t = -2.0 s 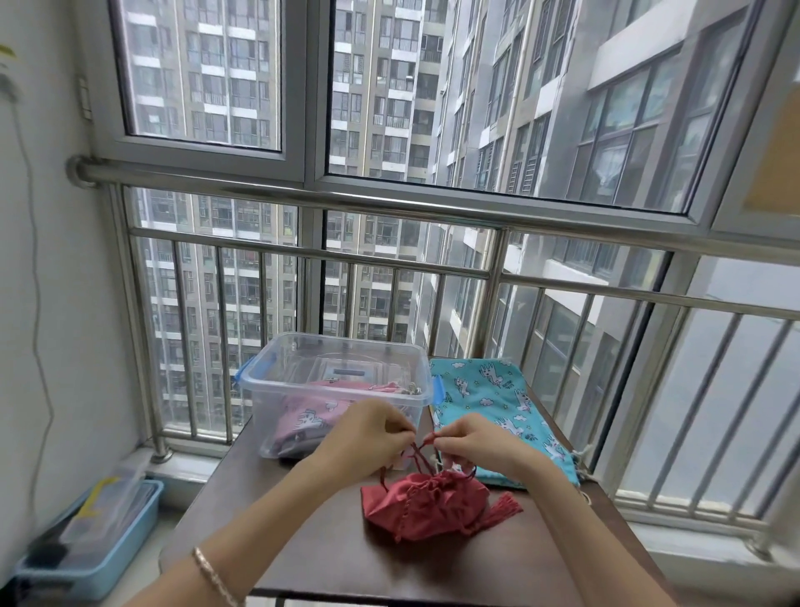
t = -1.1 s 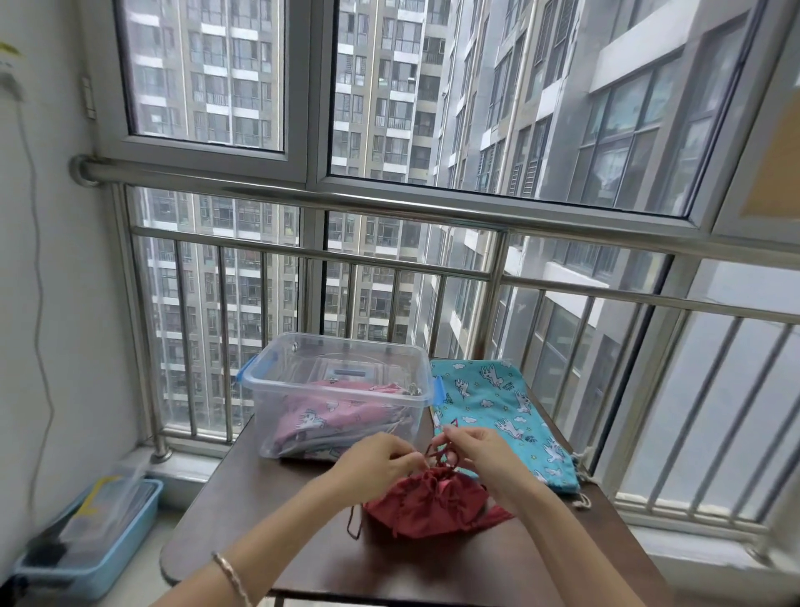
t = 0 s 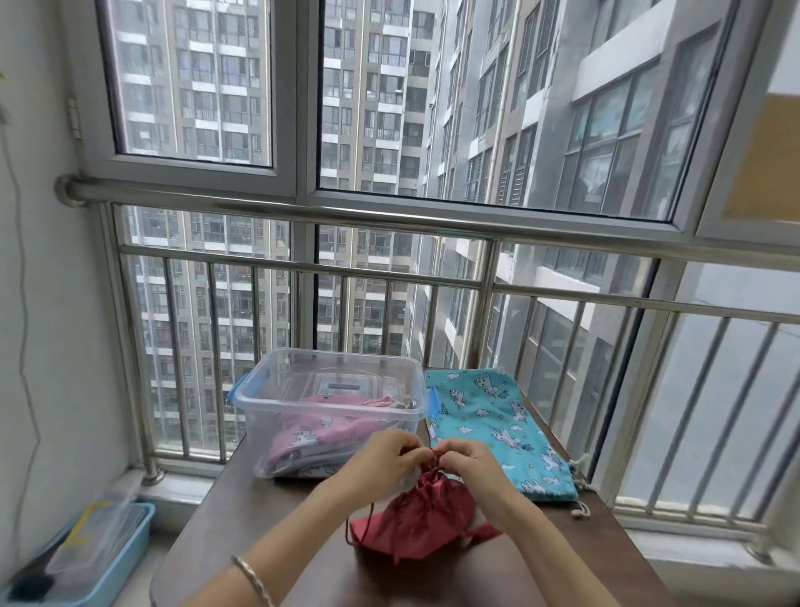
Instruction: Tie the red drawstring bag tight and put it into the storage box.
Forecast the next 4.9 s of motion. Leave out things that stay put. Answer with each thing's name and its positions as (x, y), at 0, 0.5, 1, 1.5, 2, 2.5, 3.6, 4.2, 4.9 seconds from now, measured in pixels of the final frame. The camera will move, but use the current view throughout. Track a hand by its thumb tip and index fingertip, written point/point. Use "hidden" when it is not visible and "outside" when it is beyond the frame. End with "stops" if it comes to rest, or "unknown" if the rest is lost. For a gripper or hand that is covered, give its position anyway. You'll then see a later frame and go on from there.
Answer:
left hand: (431, 451)/(418, 473) (425, 443)/(419, 467) (429, 441)/(427, 464) (400, 451)/(405, 466) (419, 452)/(421, 465) (414, 464)/(422, 478) (431, 459)/(427, 469) (423, 448)/(423, 464) (414, 449)/(410, 466)
right hand: (438, 465)/(426, 466) (422, 458)/(438, 444) (420, 453)/(420, 446) (455, 466)/(458, 481) (418, 478)/(429, 483) (422, 483)/(420, 483) (437, 472)/(428, 472) (426, 459)/(439, 451) (453, 458)/(457, 467)

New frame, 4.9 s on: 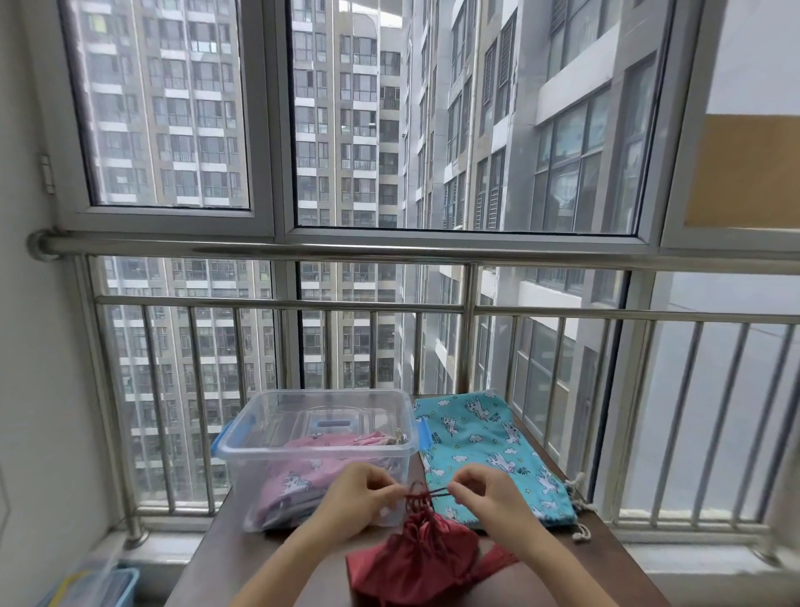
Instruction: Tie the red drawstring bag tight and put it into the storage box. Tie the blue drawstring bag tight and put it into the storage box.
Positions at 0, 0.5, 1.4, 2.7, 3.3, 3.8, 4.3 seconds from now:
red drawstring bag: (416, 561) (407, 574) (320, 345) (319, 420) (336, 428) (376, 445) (376, 445)
left hand: (406, 488)/(403, 506) (412, 482)/(416, 504) (350, 364)/(364, 363) (316, 436)/(315, 430) (331, 432)/(338, 413) (472, 443)/(468, 424) (445, 506)/(455, 497)
right hand: (446, 493)/(451, 501) (428, 549)/(419, 519) (405, 339)/(396, 320) (347, 434)/(343, 440) (354, 427)/(343, 418) (502, 449)/(473, 443) (555, 518)/(543, 496)

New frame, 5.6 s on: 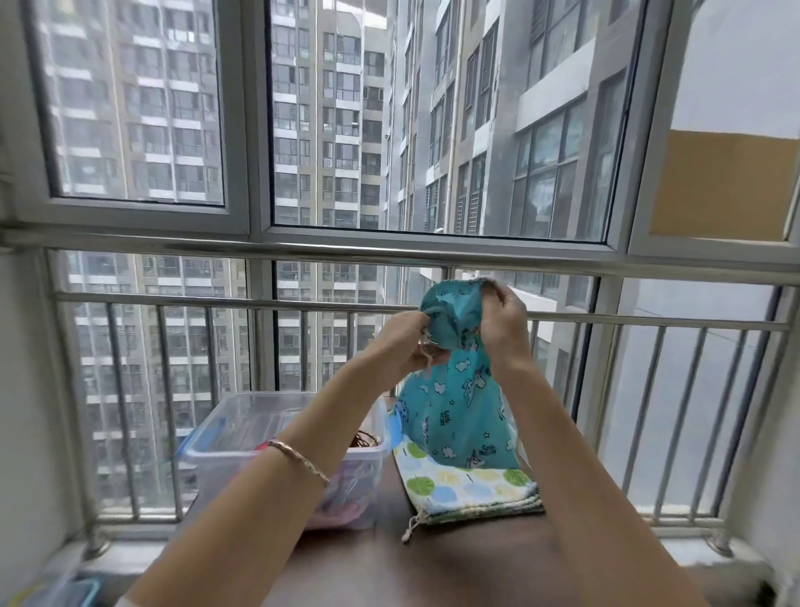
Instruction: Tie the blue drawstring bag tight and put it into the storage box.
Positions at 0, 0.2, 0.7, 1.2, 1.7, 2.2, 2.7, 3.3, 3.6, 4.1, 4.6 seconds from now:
blue unicorn drawstring bag: (456, 388) (455, 407) (393, 459) (360, 484) (356, 491) (364, 498) (356, 497) (363, 494) (367, 494) (363, 482) (360, 484)
left hand: (428, 321)/(442, 328) (445, 336)/(463, 346) (391, 332)/(388, 358) (287, 380)/(271, 404) (230, 343)/(243, 365) (332, 322)/(338, 326) (381, 322)/(394, 375) (369, 347)/(376, 369) (377, 346)/(384, 367) (390, 335)/(400, 358) (375, 338)/(378, 357)
right hand: (487, 282)/(469, 295) (483, 282)/(468, 292) (449, 319)/(442, 344) (423, 394)/(443, 418) (453, 386)/(447, 400) (390, 361)/(382, 363) (362, 349)/(362, 371) (387, 365)/(381, 357) (390, 364)/(377, 356) (395, 369)/(388, 366) (470, 337)/(459, 347)

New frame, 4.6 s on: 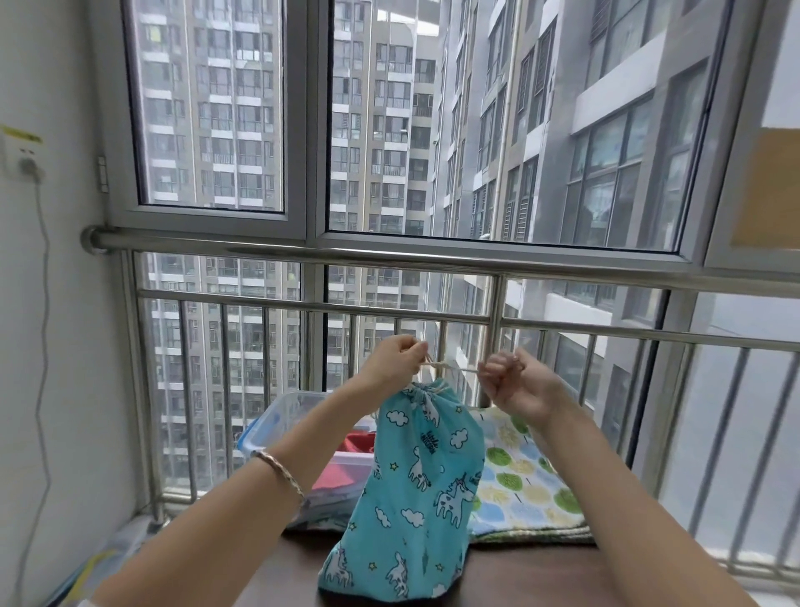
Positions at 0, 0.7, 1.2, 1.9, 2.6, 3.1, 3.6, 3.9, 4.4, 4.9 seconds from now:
blue unicorn drawstring bag: (412, 494) (414, 488) (422, 490) (420, 508) (418, 511) (419, 511) (422, 513) (420, 509) (420, 506) (418, 502)
left hand: (427, 346)/(430, 366) (405, 342)/(415, 359) (407, 349)/(414, 368) (445, 363)/(447, 380) (440, 389)/(442, 402) (449, 382)/(447, 403) (450, 389)/(445, 405) (449, 386)/(444, 401) (445, 381)/(441, 398) (422, 395)/(419, 401)
right hand: (525, 350)/(514, 359) (481, 356)/(452, 375) (472, 342)/(461, 342) (430, 382)/(441, 403) (437, 379)/(433, 391) (436, 380)/(433, 391) (450, 391)/(447, 394) (451, 393)/(449, 398) (444, 385)/(444, 382) (471, 384)/(465, 396)

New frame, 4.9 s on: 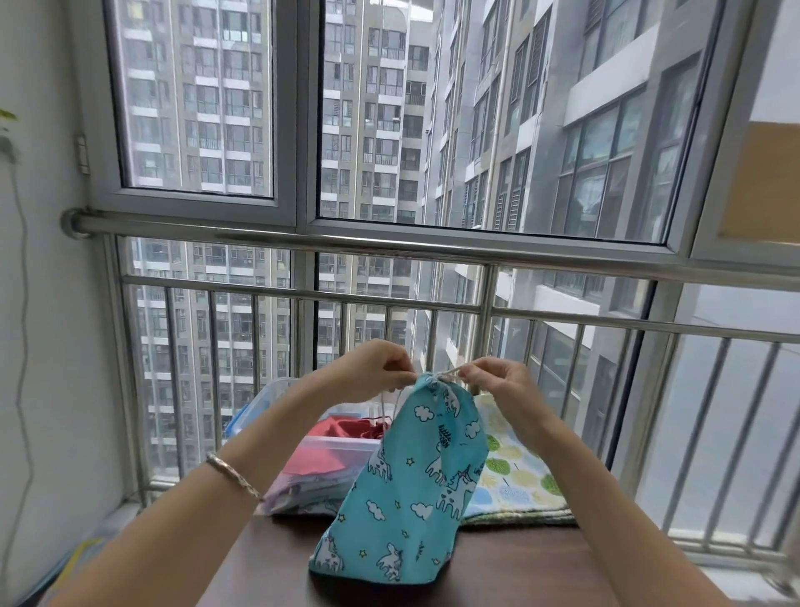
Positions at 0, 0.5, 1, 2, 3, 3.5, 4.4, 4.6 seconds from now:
blue unicorn drawstring bag: (409, 486) (412, 498) (419, 502) (410, 493) (416, 498) stops
left hand: (413, 381)/(410, 388) (412, 376)/(409, 379) (437, 378)/(437, 378) (431, 356)/(429, 342) (446, 381)/(442, 376) (443, 395)/(443, 378) (439, 373)/(439, 391) (439, 376)/(436, 393)
right hand: (462, 371)/(456, 382) (461, 388)/(472, 402) (444, 399)/(452, 410) (434, 377)/(428, 374) (445, 377)/(437, 372) (450, 377)/(433, 368) (438, 381)/(449, 369) (437, 376)/(436, 377)

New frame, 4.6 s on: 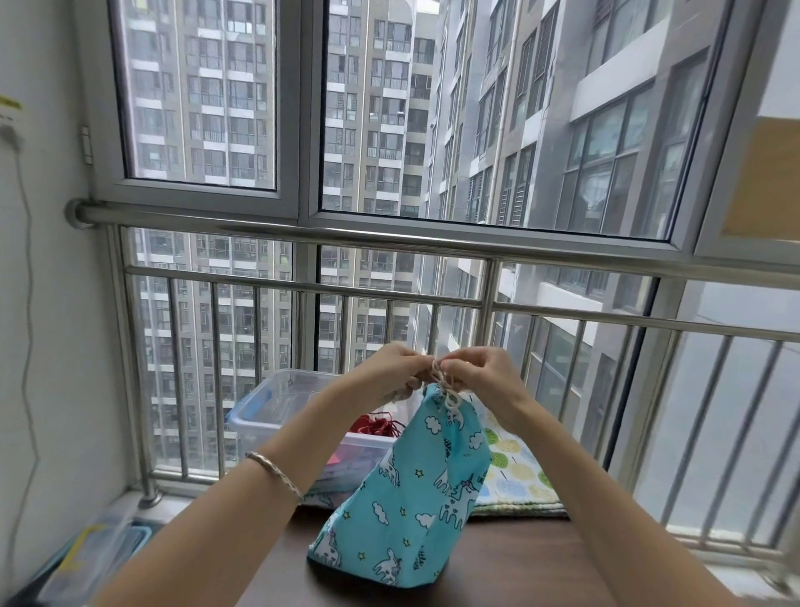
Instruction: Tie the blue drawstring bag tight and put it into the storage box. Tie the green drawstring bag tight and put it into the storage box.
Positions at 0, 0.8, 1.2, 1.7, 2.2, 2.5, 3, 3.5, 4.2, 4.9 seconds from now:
blue unicorn drawstring bag: (412, 493) (415, 492) (423, 484) (471, 392) (409, 326) (360, 359) (342, 414) (337, 431) (355, 434) (355, 434)
green leaf-patterned drawstring bag: (514, 469) (514, 469) (514, 469) (514, 469) (514, 469) (514, 469) (514, 469) (514, 469) (514, 469) (509, 450)
left hand: (438, 367)/(435, 384) (457, 425)/(448, 424) (474, 399)/(473, 394) (463, 388)/(462, 398) (404, 344)/(408, 349) (339, 364)/(327, 356) (327, 435)/(318, 393) (331, 430)/(319, 413) (386, 371)/(395, 373) (462, 490)/(466, 485)
right hand: (436, 367)/(435, 369) (474, 366)/(472, 375) (449, 374)/(465, 382) (477, 283)/(472, 276) (457, 255)/(452, 241) (439, 336)/(435, 329) (403, 411)/(398, 410) (373, 433)/(384, 433) (422, 361)/(424, 371) (571, 515)/(554, 497)

